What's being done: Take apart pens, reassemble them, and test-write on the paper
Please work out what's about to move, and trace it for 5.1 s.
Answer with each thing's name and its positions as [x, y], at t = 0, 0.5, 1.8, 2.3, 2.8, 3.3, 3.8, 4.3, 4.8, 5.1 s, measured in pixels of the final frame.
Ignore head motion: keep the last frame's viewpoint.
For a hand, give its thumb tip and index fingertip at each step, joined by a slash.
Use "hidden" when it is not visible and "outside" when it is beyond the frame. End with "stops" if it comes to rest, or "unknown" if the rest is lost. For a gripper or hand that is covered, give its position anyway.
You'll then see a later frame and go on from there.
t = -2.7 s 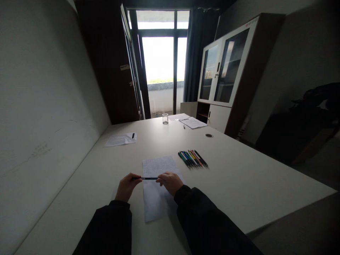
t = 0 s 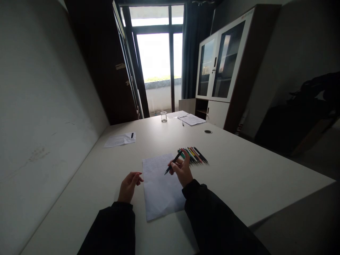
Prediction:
black pen: [173, 163] [178, 162] [159, 162] [160, 163] [160, 162] [160, 161] [160, 162] [161, 159] [167, 155] [173, 155]
left hand: [139, 175]/[141, 175] [140, 174]/[142, 172] [148, 180]/[152, 169] stops
right hand: [173, 163]/[179, 151] [171, 157]/[172, 162] [151, 163]/[155, 167] [152, 163]/[156, 167] [152, 163]/[156, 167] [152, 162]/[156, 167] [152, 163]/[155, 168] [153, 159]/[157, 164] [161, 152]/[165, 152] [168, 151]/[175, 143]

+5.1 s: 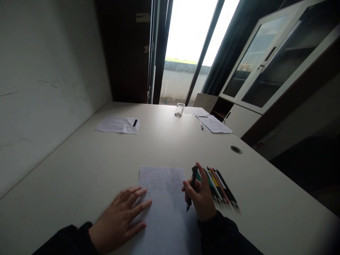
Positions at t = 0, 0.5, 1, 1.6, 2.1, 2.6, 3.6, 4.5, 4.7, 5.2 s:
black pen: [192, 188] [207, 201] [221, 193] [218, 182] [223, 186] hidden hidden hidden hidden hidden
left hand: [144, 222]/[153, 202] [144, 225]/[154, 205] [144, 225]/[152, 199] [141, 226]/[148, 203] [140, 230]/[147, 206] [140, 231]/[147, 207] [140, 233]/[146, 209] outside/[139, 233] stops
right hand: [186, 180]/[197, 165] [202, 187]/[206, 171] [219, 183]/[215, 173] [216, 181]/[215, 174] [221, 186]/[222, 187] [221, 188]/[223, 191] [217, 195]/[216, 198] outside/[193, 235] outside/[193, 234] outside/[194, 231]

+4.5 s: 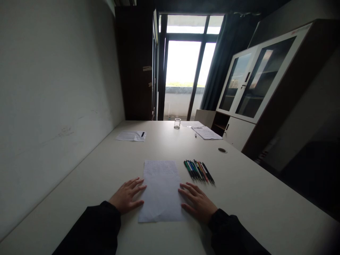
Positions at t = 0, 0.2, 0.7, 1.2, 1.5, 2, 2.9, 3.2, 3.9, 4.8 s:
left hand: [143, 203]/[147, 186] [143, 203]/[147, 186] [142, 202]/[147, 185] [155, 211]/[160, 185] [163, 214]/[164, 183] [162, 213]/[163, 185] unknown
right hand: [183, 205]/[179, 190] [183, 205]/[179, 190] [183, 204]/[179, 188] [176, 207]/[172, 184] [169, 211]/[166, 183] [166, 213]/[163, 184] [165, 213]/[162, 185] [165, 213]/[162, 186] [173, 193]/[171, 188] [197, 170]/[207, 163]

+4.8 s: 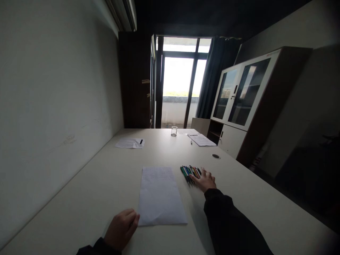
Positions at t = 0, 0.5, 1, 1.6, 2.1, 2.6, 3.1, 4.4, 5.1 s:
bunch of colored pens: [195, 174] [190, 172] [186, 171] [191, 170] [191, 171] [189, 171] [150, 179] [111, 171] [109, 175]
left hand: [138, 215]/[133, 226] [138, 216]/[134, 228] [137, 216]/[133, 227] [139, 214]/[135, 225] [139, 215]/[136, 226] [138, 209]/[138, 218] [145, 175]/[150, 176] [116, 170]/[113, 168] [117, 173]/[109, 166]

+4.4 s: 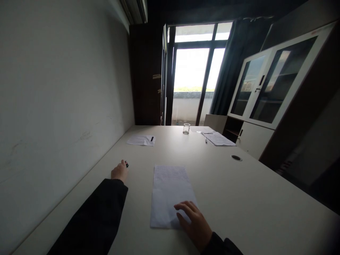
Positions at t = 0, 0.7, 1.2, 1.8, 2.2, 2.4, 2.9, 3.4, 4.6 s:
bunch of colored pens: [124, 167] [122, 171] [122, 174] [123, 174] [124, 173] [124, 173] [123, 173] [123, 174] [122, 176]
left hand: [129, 167]/[126, 164] [130, 170]/[123, 162] [124, 177]/[121, 168] [126, 176]/[122, 169] [126, 176]/[123, 169] [126, 176]/[123, 169] [126, 177]/[128, 168] [124, 178]/[125, 170] [118, 179]/[119, 175]
right hand: [180, 213]/[174, 209] [181, 219]/[174, 214] [185, 228]/[177, 215] [182, 233]/[176, 215] [182, 232]/[176, 215] [182, 232]/[176, 215] [182, 231]/[176, 215] [182, 231]/[176, 214] [173, 235]/[166, 230]

